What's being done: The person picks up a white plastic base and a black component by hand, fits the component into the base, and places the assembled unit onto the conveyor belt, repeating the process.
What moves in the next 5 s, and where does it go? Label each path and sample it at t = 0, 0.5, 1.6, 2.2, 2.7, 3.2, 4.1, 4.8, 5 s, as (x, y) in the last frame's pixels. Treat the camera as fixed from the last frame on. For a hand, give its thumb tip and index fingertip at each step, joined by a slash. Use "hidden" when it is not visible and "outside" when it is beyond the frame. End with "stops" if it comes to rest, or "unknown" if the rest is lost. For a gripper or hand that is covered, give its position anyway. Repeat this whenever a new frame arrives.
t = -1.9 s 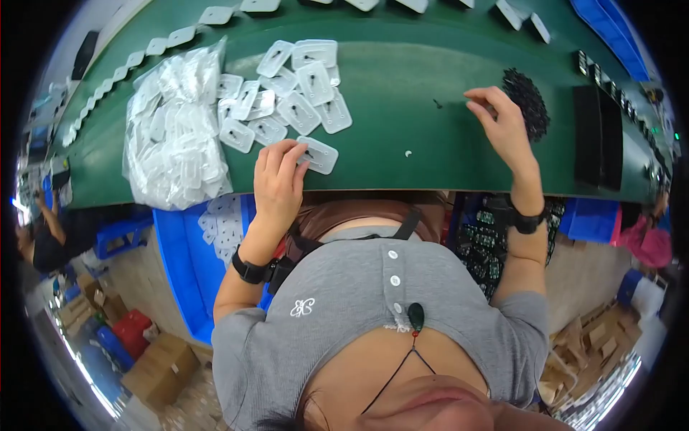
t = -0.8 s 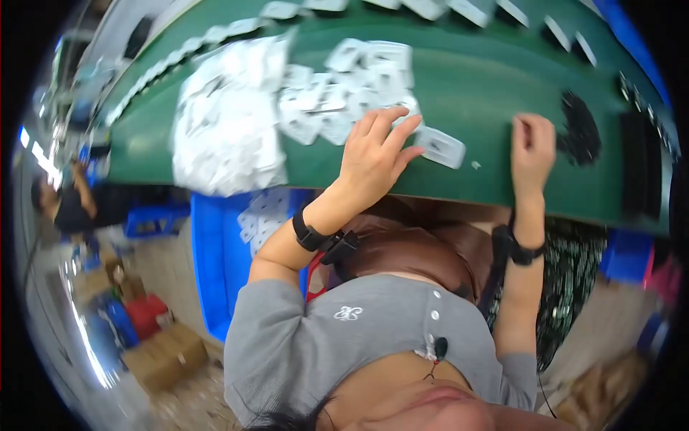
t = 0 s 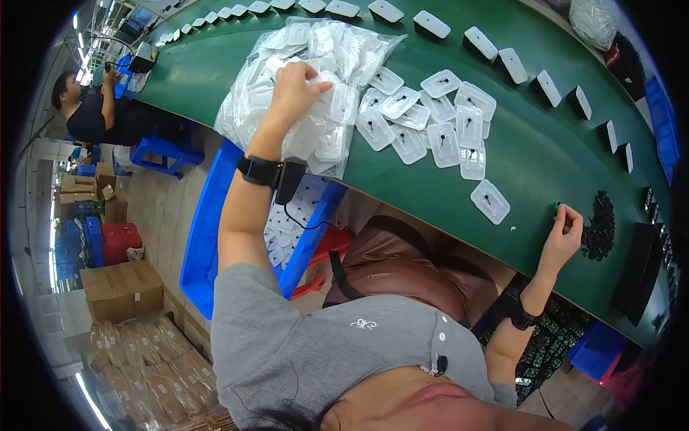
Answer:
white plastic base: (321, 85) (442, 129) (496, 204) (508, 203) (505, 214) (525, 202) (520, 185) stops
small black component: (559, 205) (522, 190) (503, 207) (501, 208) (501, 215) (524, 199) (517, 181) stops
left hand: (327, 86)/(313, 78) (435, 131)/(438, 132) (493, 216)/(496, 200) (499, 213)/(501, 207) (498, 215)/(501, 210) (500, 210)/(510, 172) (272, 78)/(283, 61) (258, 74)/(278, 52) (269, 74)/(288, 52)
right hand: (563, 207)/(562, 207) (527, 197)/(529, 196) (506, 218)/(512, 218) (504, 216)/(510, 213) (509, 224)/(525, 218) (525, 208)/(537, 198) (571, 219)/(571, 221) (575, 313)/(574, 312) (560, 307)/(559, 307)

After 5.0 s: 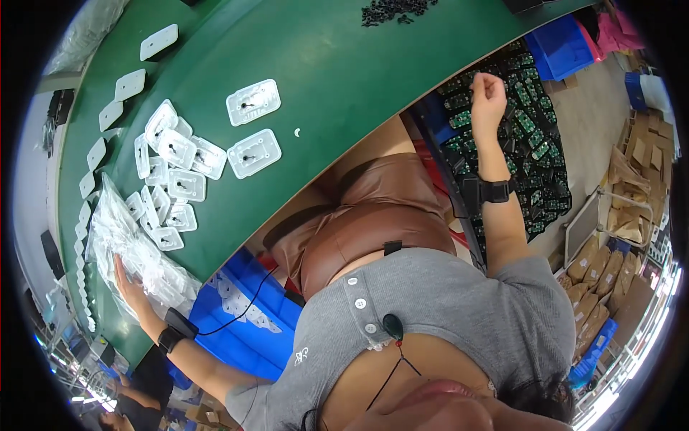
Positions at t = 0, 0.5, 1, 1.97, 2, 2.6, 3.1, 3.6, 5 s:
white plastic base: hidden hidden (121, 272) (260, 169) (264, 167) (300, 136) (348, 113) (409, 111) (279, 157)
small black component: hidden hidden hidden outside outside (350, 62) (386, 86) (416, 110) (276, 162)
left hand: (130, 275)/(115, 255) (128, 265)/(116, 252) (114, 281)/(115, 277) (241, 182)/(248, 172) (245, 179)/(252, 170) (295, 144)/(292, 121) (345, 136)/(352, 114) (394, 119)/(402, 109) (281, 161)/(280, 157)
right hand: (477, 73)/(477, 73) (445, 60)/(448, 58) (341, 62)/(341, 57) (368, 4)/outside (369, 2)/outside (363, 54)/(362, 47) (357, 111)/(365, 116) (421, 113)/(418, 108) (306, 134)/(319, 109)

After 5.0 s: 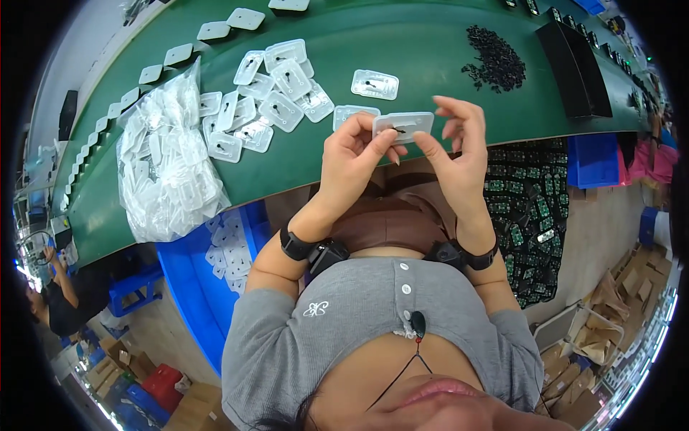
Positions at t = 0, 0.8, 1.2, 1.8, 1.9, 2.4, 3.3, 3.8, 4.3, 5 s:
white plastic base: (403, 127) (417, 59) (406, 61) stops
white plastic base: hidden hidden hidden (197, 116) (247, 113) (372, 114) (408, 144) (414, 132) stops
small black component: (398, 129) (414, 56) (401, 59) stops
small black component: hidden hidden hidden (479, 89) (474, 85) (429, 89) (408, 137) (408, 134) (406, 137) (401, 132)
left hand: (392, 133)/(391, 131) (188, 128)/(182, 120) (153, 143)/(141, 157) (191, 119)/(179, 100) (243, 111)/(239, 89) (385, 113)/(398, 100) (405, 136)/(411, 131) (404, 137)/(407, 132) (407, 137)/(407, 134) (391, 124)/(395, 119)
right hand: (423, 125)/(439, 114) (431, 53)/(435, 47) (439, 46)/(446, 42) (476, 90)/(486, 91) (472, 87)/(482, 89) (450, 97)/(454, 93) (427, 140)/(432, 133) (426, 139)/(431, 136) (415, 142)/(423, 137) (412, 135)/(424, 124)

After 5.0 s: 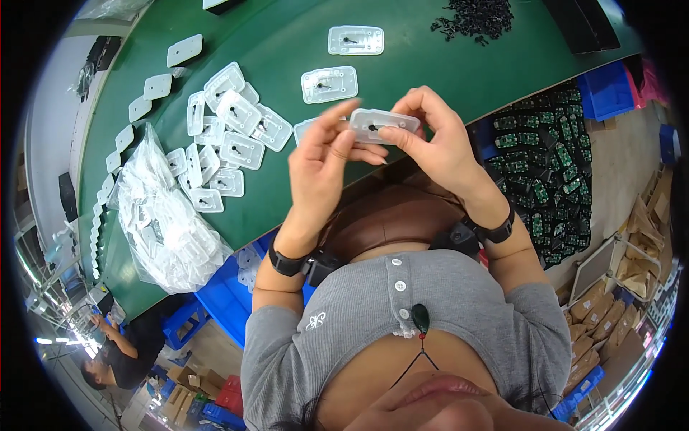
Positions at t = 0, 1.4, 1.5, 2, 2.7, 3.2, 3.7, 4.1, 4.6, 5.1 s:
white plastic base: (383, 126) (293, 72) stops
white plastic base: hidden hidden hidden (127, 206) (333, 133) (338, 133) (344, 130) (347, 140) (357, 136) (356, 142)
small black component: (374, 127) (287, 72) stops
small black component: hidden hidden hidden (408, 82) (371, 110) (337, 137) (339, 142) (342, 145) (347, 140) (318, 123)
left hand: (354, 128)/(360, 119) (158, 210)/(147, 194) (162, 210)/(151, 194) (145, 212)/(143, 212) (348, 147)/(336, 133) (334, 147)/(313, 116) (338, 150)/(337, 145) (338, 151)/(338, 149) (338, 144)/(344, 140) (347, 145)/(347, 142)
right hand: (385, 132)/(396, 114) (455, 50)/(458, 49) (451, 52)/(455, 53) (414, 72)/(409, 64) (359, 121)/(355, 91) (358, 139)/(360, 132) (355, 146)/(363, 141) (354, 147)/(361, 123) (356, 142)/(369, 121) (360, 147)/(367, 126)

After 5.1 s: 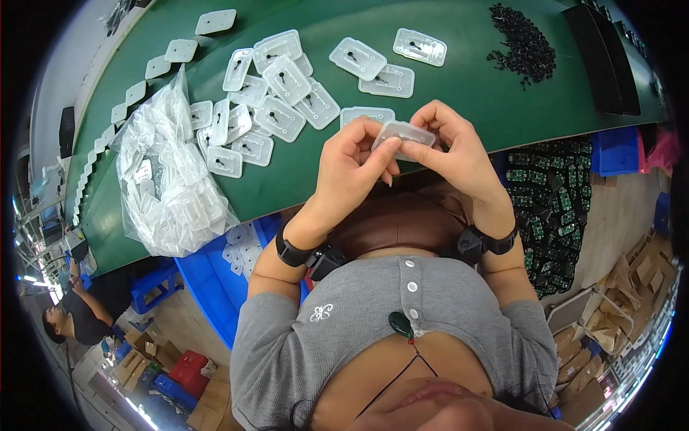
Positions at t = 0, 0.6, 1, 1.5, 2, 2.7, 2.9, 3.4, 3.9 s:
white plastic base: (404, 140) (353, 92) (331, 84) stops
white plastic base: hidden hidden hidden hidden (136, 152) (380, 130) (385, 141) (391, 131) (387, 131)
small black component: (374, 112) (346, 89) (324, 79) stops
small black component: hidden hidden (501, 54) (500, 50) (497, 49) (388, 145) (390, 142) (386, 136) (380, 138)
left hand: (395, 141)/(394, 139) (331, 88)/(334, 75) (288, 80)/(286, 70) (151, 167)/(150, 152) (139, 173)/(137, 169) (375, 148)/(383, 130) (379, 149)/(388, 139) (375, 145)/(380, 129) (374, 144)/(375, 138)
right hand: (406, 146)/(415, 129) (422, 109)/(427, 85) (505, 56)/(515, 47) (505, 51)/(512, 54) (502, 51)/(501, 43) (399, 142)/(400, 109) (401, 148)/(404, 122) (399, 148)/(407, 142) (396, 145)/(408, 128)

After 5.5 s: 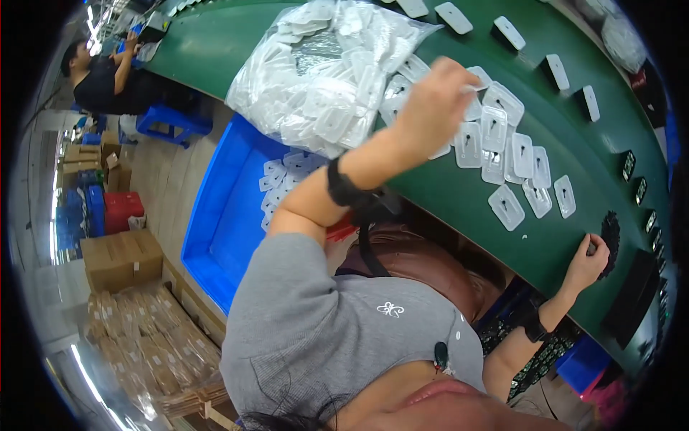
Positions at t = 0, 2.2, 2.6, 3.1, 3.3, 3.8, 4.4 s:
white plastic base: (470, 86) (514, 223) (517, 218) (520, 215) (508, 218) (515, 230) (531, 254)
small black component: (591, 244) (519, 224) (518, 221) (523, 212) (500, 222) (510, 240) hidden
left hand: (466, 93)/(472, 85) (509, 226)/(517, 222) (513, 211)/(519, 208) (510, 216)/(523, 189) (509, 203)/(509, 202) (504, 222)/(520, 210) (534, 233)/(540, 234)
right hand: (590, 231)/(593, 232) (524, 240)/(531, 239) (522, 231)/(533, 228) (519, 229)/(528, 226) (512, 234)/(523, 234) (529, 251)/(531, 240) (543, 253)/(550, 246)

